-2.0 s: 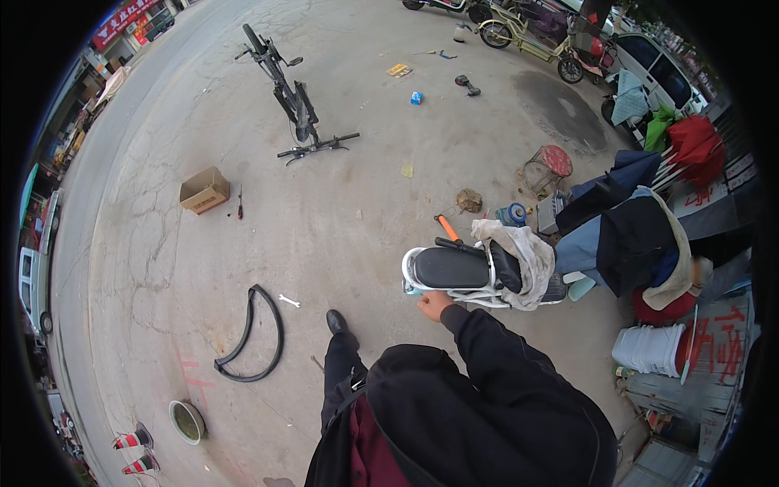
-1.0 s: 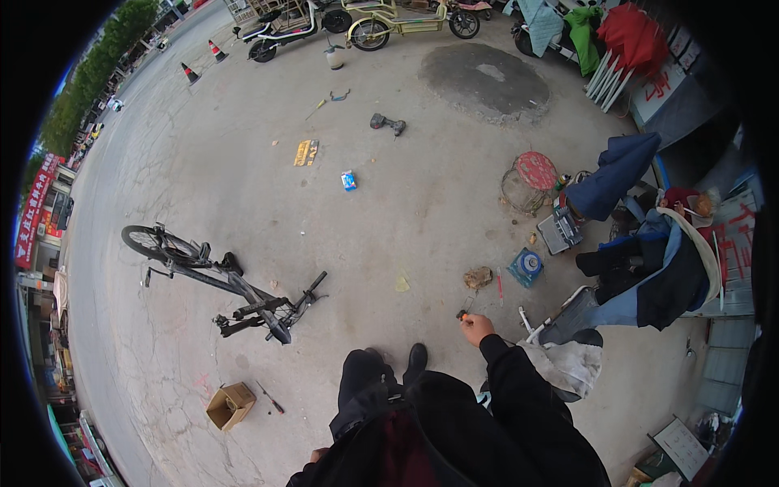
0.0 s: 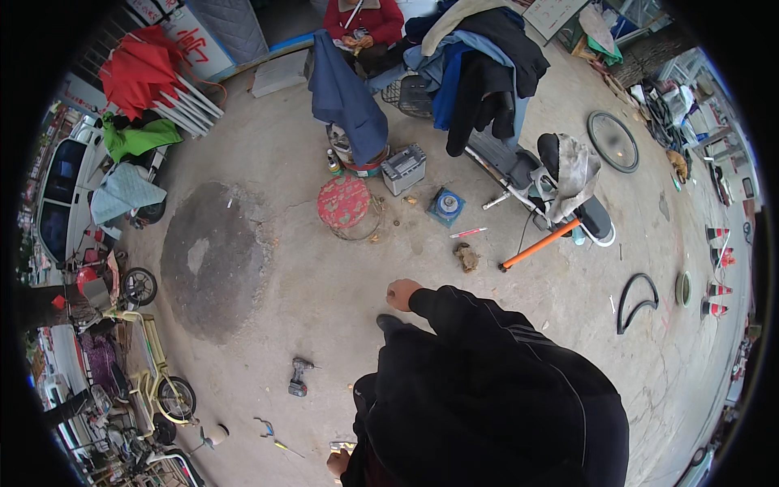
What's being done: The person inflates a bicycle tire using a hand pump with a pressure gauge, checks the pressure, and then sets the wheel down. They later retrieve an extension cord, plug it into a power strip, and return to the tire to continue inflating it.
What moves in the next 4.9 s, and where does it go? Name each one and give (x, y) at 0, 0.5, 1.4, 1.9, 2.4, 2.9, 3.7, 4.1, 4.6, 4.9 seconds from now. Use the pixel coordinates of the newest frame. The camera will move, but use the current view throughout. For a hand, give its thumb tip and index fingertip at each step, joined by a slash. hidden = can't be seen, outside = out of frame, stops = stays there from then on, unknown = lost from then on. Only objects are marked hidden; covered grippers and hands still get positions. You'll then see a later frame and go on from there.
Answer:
left hand: (340, 447)/(340, 456) (240, 352)/(236, 360) (236, 379)/(240, 383) (200, 347)/(206, 353) (153, 298)/(158, 306) (134, 300)/(139, 307) (116, 294)/(119, 297) (106, 284)/(107, 287) (99, 274)/(98, 278) (93, 226)/(92, 229)
right hand: (390, 300)/(393, 298) (474, 358)/(481, 361) (330, 284)/(341, 285) (202, 215)/(209, 214) (216, 213)/(218, 217) (182, 195)/(187, 195) (127, 214)/(131, 213) (96, 230)/(98, 230) (99, 217)/(102, 217) (99, 216)/(102, 217)

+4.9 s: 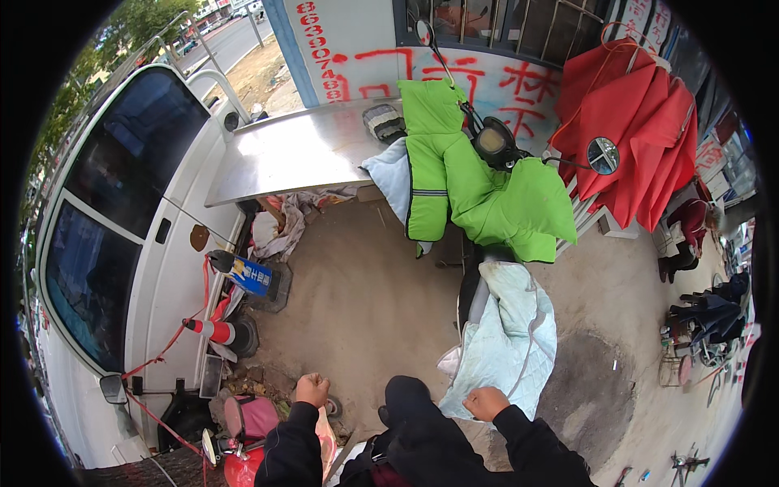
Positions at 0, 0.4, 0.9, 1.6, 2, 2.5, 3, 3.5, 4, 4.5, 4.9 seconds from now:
left hand: (329, 385)/(320, 392) (336, 294)/(327, 300) (344, 117)/(341, 125) (340, 100)/(338, 112) (289, 162)/(291, 173) (286, 144)/(288, 155) (353, 30)/(357, 34) (424, 35)/(416, 28) (426, 32)/(431, 29) (423, 53)/(423, 42) (422, 58)/(424, 42)
right hand: (462, 400)/(470, 401) (423, 296)/(427, 302) (483, 174)/(492, 189) (505, 60)/(507, 57) (504, 32)/(507, 29) (518, 40)/(522, 36) (520, 41)/(523, 39) (526, 79)/(524, 75) (517, 98)/(517, 95) (549, 110)/(558, 113) (575, 105)/(578, 110)

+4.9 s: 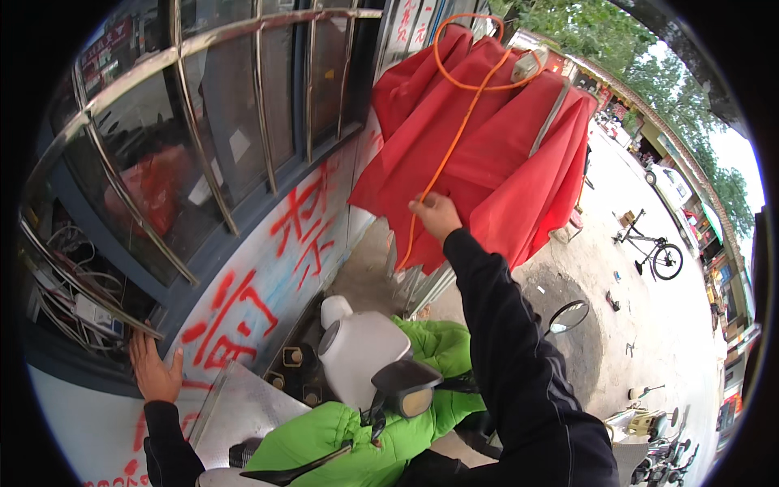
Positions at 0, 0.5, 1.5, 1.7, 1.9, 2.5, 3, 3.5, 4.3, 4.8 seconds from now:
orange extension cord with white plug: (463, 124) (489, 82) (565, 13) (226, 34) hidden (147, 67) (112, 280) (152, 401) (149, 346) (130, 348)
left hand: (174, 353)/(145, 323) (178, 348)/(148, 321) (109, 431)/(96, 388) unknown
right hand: (411, 204)/(413, 203) (439, 114)/(418, 126) unknown

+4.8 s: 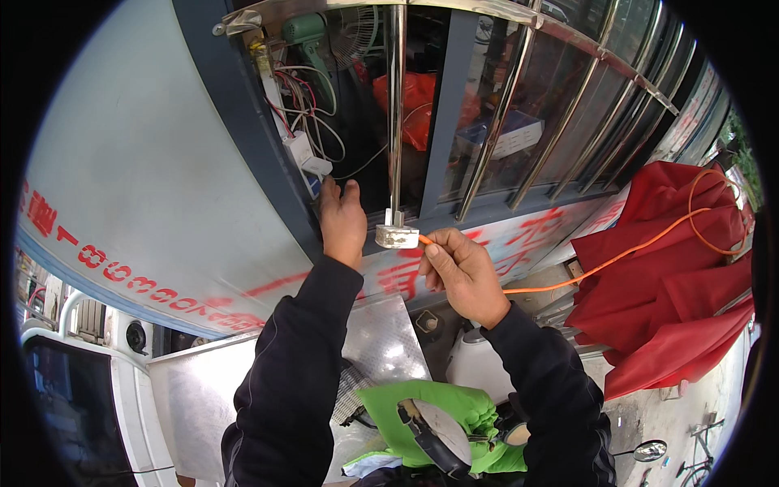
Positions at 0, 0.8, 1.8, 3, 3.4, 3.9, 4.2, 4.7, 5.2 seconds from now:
orange extension cord with white plug: (578, 279) (634, 255) (642, 253) (601, 243) (597, 247) (579, 226) (588, 237) (461, 237) (459, 241)
white power strip with blue sockets: (309, 168) (294, 153) (347, 167) (350, 176) (347, 181) (353, 185) stops
left hand: (347, 181)/(332, 176) (303, 152)/(291, 165) (316, 150)/(334, 148) (350, 188)/(358, 178) (371, 187)/(359, 176) (372, 186)/(364, 175) (366, 187)/(361, 172) (335, 190)/(355, 175) (332, 187)/(357, 172)
right hand: (431, 247)/(421, 247) (553, 332)/(546, 331) (517, 325)/(518, 323) (416, 193)/(423, 199) (413, 198)/(405, 206) (376, 206)/(372, 188) (381, 193)/(380, 178) (362, 167)/(359, 158) (359, 171)/(362, 164)

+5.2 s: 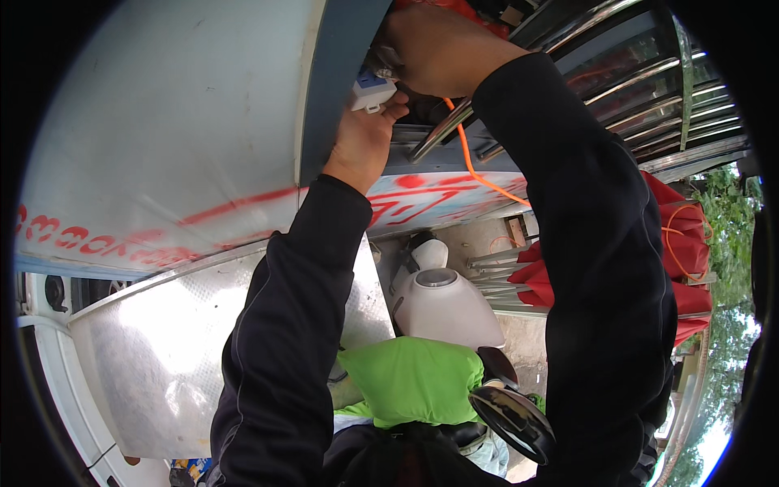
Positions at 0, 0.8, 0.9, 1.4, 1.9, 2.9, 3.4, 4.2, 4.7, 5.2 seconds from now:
orange extension cord with white plug: (493, 186) (649, 227) (649, 228) (638, 230) (598, 239) (598, 239) (637, 212) (626, 194) (649, 187) (625, 173)
white power strip with blue sockets: (374, 88) (371, 92) (373, 94) (358, 67) (323, 59) (466, 83) stops
sliding window pane with gray frame: (633, 85) (633, 85) (633, 85) (633, 85) (633, 85) (615, 72) (564, 49) (554, 22) stops
left hand: (341, 79)/(379, 69) (346, 72)/(371, 61) (350, 72)/(374, 62) (341, 80)/(374, 68) (326, 59)/(312, 68) (541, 80)/(560, 72) (515, 68)/(513, 55) (400, 153)/(409, 139) (318, 139)/(313, 135) (324, 116)/(314, 118)
right hand: (401, 67)/(403, 60) (397, 90)/(393, 72) (396, 87)/(392, 73) (391, 102)/(392, 85) (559, 294)/(555, 282) (622, 236)/(603, 228) (625, 186)/(615, 183) (621, 174)/(609, 168) (621, 153)/(606, 149) (616, 160)/(604, 153)

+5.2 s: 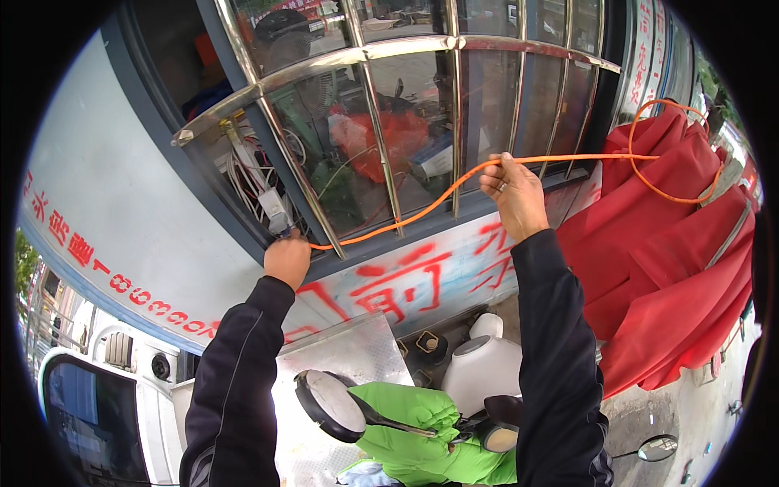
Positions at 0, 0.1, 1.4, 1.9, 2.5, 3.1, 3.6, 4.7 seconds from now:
orange extension cord with white plug: (487, 164) (491, 169) (495, 195) (534, 189) (574, 192) (574, 192) (574, 192) hidden
sliding window pane with gray frame: (383, 103) (383, 103) (381, 102) (361, 76) (557, 256) hidden hidden hidden
left hand: (299, 248)/(297, 250) (299, 246)/(295, 248) (286, 160)/(296, 171) (267, 186)/(247, 167) (267, 266)/(259, 249) outside outside outside
right hand: (508, 155)/(494, 159) (513, 159)/(498, 164) (511, 179)/(502, 191) (496, 189)/(486, 205) (551, 345)/(527, 363) outside outside unknown

